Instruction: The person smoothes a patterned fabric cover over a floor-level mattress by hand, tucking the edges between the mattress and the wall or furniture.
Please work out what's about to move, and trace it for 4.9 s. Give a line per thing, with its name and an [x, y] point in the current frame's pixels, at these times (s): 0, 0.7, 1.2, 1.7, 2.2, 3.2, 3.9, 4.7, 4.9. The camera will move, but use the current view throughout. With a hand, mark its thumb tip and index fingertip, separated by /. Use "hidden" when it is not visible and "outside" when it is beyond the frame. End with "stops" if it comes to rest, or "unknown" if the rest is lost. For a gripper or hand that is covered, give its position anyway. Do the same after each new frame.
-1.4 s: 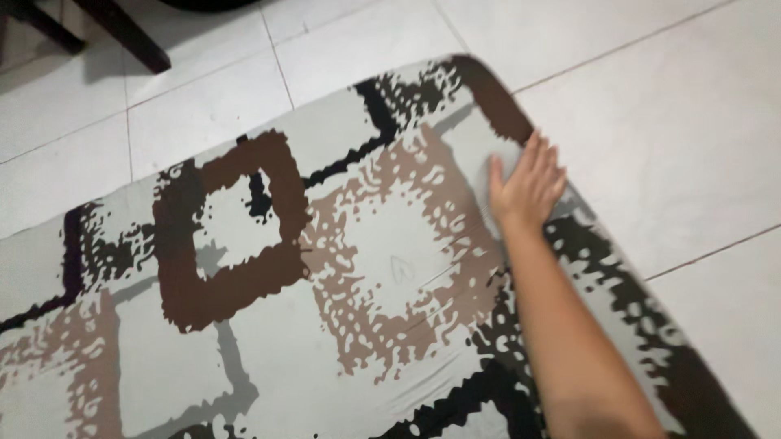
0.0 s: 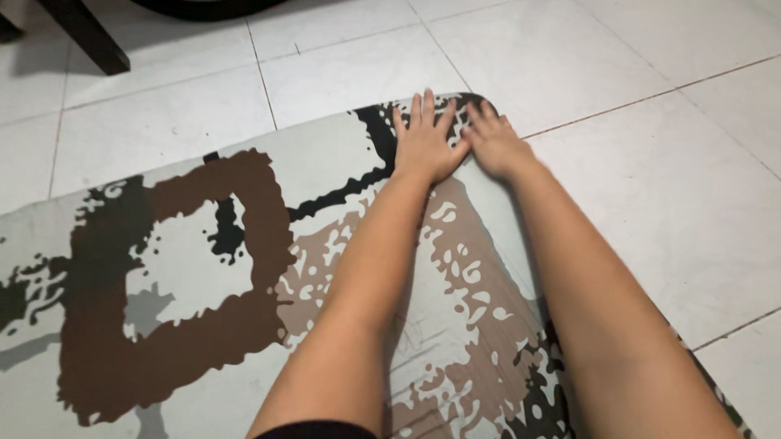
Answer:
patterned fabric mattress cover: [305, 299] [305, 290] [307, 254] [271, 291] [239, 311] [198, 370] [181, 380] [271, 370] [305, 358]
left hand: [466, 137]/[451, 100] [453, 104]/[428, 120] [412, 140]/[400, 114] [306, 176]/[264, 147] [286, 175]/[267, 145] [249, 290]/[226, 247] [271, 281]/[249, 241] [282, 268]/[254, 233] [282, 267]/[255, 233]
right hand: [464, 129]/[474, 103] [482, 119]/[497, 134] [432, 128]/[443, 93] [435, 127]/[453, 95] [291, 166]/[298, 137] [270, 199]/[274, 167] [311, 161]/[340, 132] [348, 283]/[349, 246] [415, 262]/[432, 224]

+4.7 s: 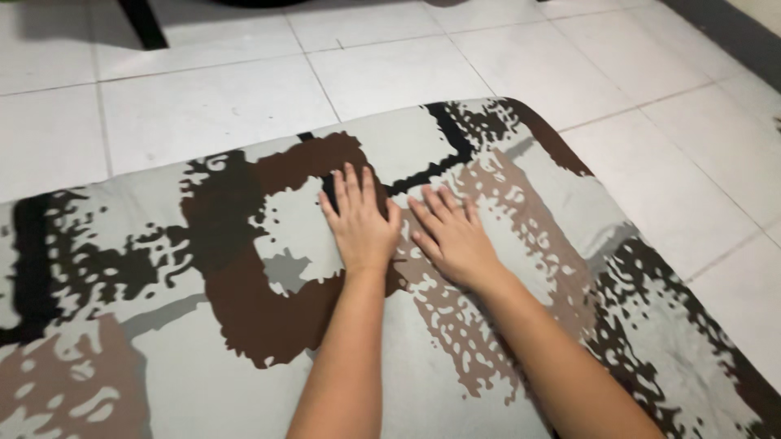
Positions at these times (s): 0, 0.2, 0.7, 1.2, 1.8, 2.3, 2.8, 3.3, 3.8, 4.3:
patterned fabric mattress cover: [354, 299] [379, 293] [425, 281] [448, 284] [426, 285] [409, 311] [420, 319] [425, 317] [417, 313] [375, 315]
left hand: [389, 200]/[363, 168] [386, 200]/[363, 168] [373, 199]/[354, 169] [403, 233]/[387, 212] [541, 271]/[520, 232] [547, 279]/[519, 233] [538, 280]/[516, 237] [538, 283]/[516, 240] [533, 283]/[511, 240] [527, 282]/[504, 239]
right hand: [432, 222]/[430, 193] [489, 208]/[500, 180] [507, 257]/[511, 222] [542, 231]/[581, 202] [517, 218]/[519, 190] [555, 243]/[561, 217] [556, 245]/[564, 214] [540, 254]/[544, 228] [567, 246]/[584, 220] [573, 232]/[603, 203]

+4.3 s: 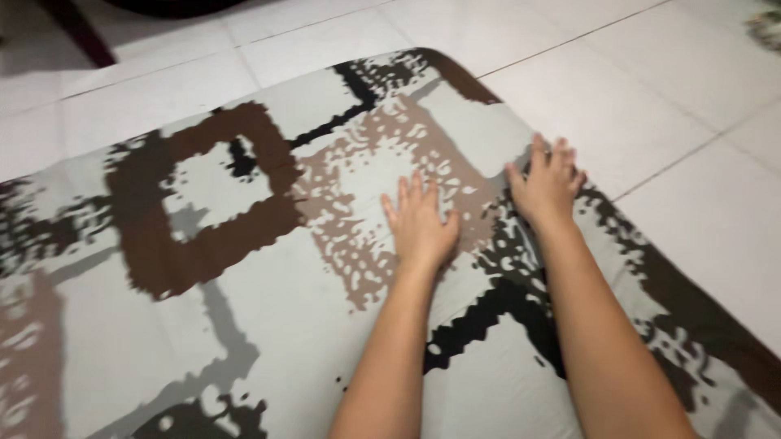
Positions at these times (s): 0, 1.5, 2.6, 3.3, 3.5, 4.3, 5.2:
patterned fabric mattress cover: [330, 268] [286, 281] [372, 323] [346, 343] [337, 356] [343, 418] [381, 373]
left hand: [453, 214]/[430, 179] [301, 312]/[259, 277] [363, 341]/[321, 306] [361, 341]/[320, 304] [357, 342]/[315, 306] [342, 351]/[323, 313] [398, 372]/[350, 345]
right hand: [500, 167]/[527, 138] [480, 174]/[504, 148] [524, 243]/[564, 216] [456, 393]/[495, 341] [446, 389]/[483, 340] [477, 379]/[525, 343] [484, 405]/[507, 364]

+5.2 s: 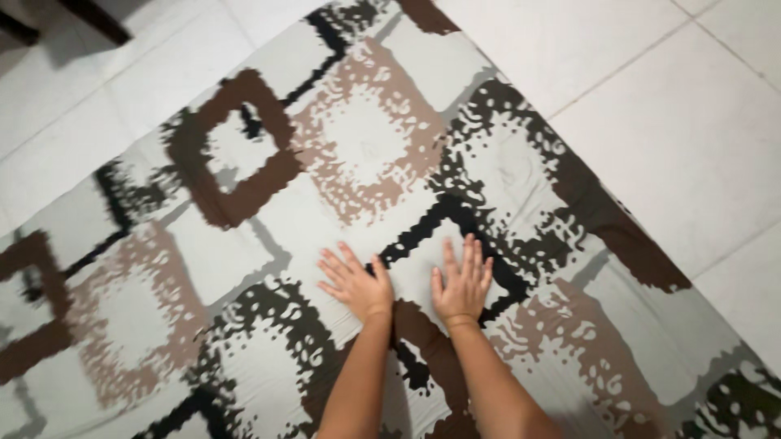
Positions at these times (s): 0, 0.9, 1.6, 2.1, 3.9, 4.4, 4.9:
patterned fabric mattress cover: [360, 256] [398, 283] [365, 236] [365, 231] [416, 286] [420, 308] [422, 332]
left hand: [375, 255]/[337, 241] [372, 260]/[340, 242] [375, 259]/[341, 241] [372, 256]/[339, 237] [368, 265]/[333, 247] [388, 292]/[359, 276] [517, 385]/[490, 349]
right hand: [436, 268]/[450, 238] [491, 259]/[502, 232] [425, 236]/[427, 216] [497, 138]/[517, 125] [559, 307]/[575, 284] [618, 290]/[659, 263] [636, 292]/[660, 269]

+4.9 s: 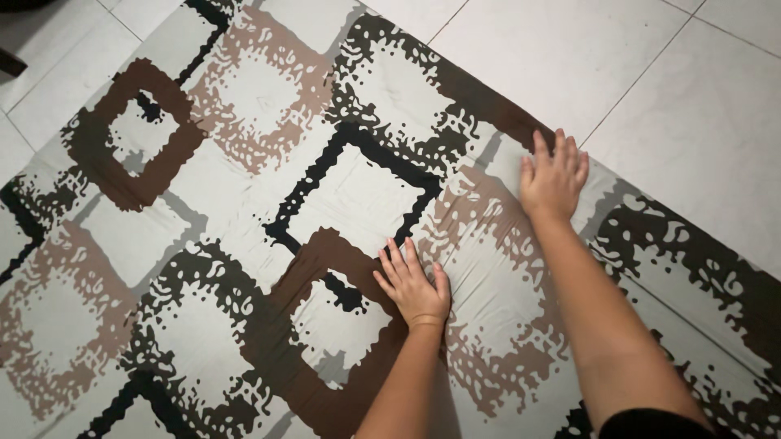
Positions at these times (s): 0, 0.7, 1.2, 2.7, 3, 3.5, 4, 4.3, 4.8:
patterned fabric mattress cover: [348, 244] [353, 241] [348, 235] [339, 234] [332, 232] [346, 225] [364, 227] [371, 233] [372, 227]
right hand: [524, 159]/[539, 133] [557, 151]/[562, 155] [460, 191]/[461, 175] [470, 110]/[497, 83] [347, 249]/[330, 221] [487, 164]/[497, 158] [600, 154]/[610, 142] [637, 166]/[639, 174] [484, 266]/[488, 248]

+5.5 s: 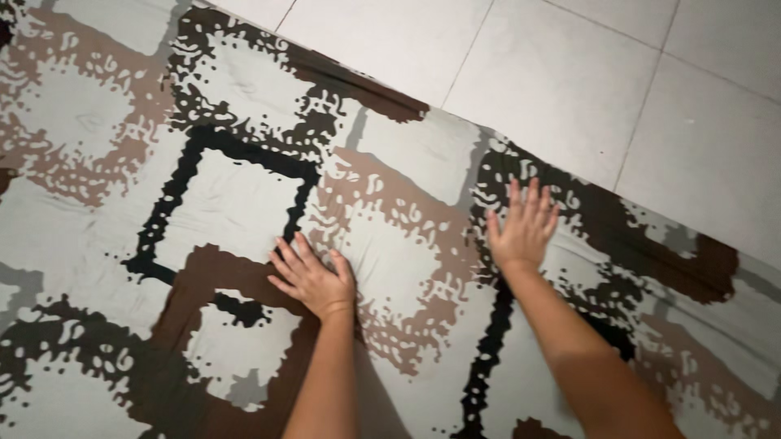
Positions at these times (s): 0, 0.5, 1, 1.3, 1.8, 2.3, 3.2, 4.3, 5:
patterned fabric mattress cover: [311, 250] [370, 275] [356, 283] [369, 273] [360, 271] [353, 267] [382, 277] [370, 276] [372, 274]
left hand: [333, 251]/[295, 233] [339, 257]/[303, 241] [497, 315]/[465, 291] [495, 315]/[465, 291] [492, 318]/[462, 293] [493, 319]/[462, 293] [488, 319]/[456, 296] [489, 321]/[458, 297] [495, 316]/[464, 291]
right hand: [490, 211]/[517, 180] [495, 213]/[523, 182] [494, 214]/[521, 183] [509, 206]/[523, 182] [546, 160]/[553, 163] [554, 156]/[553, 149] [456, 271]/[448, 247] [609, 188]/[614, 193] [455, 269]/[450, 230]

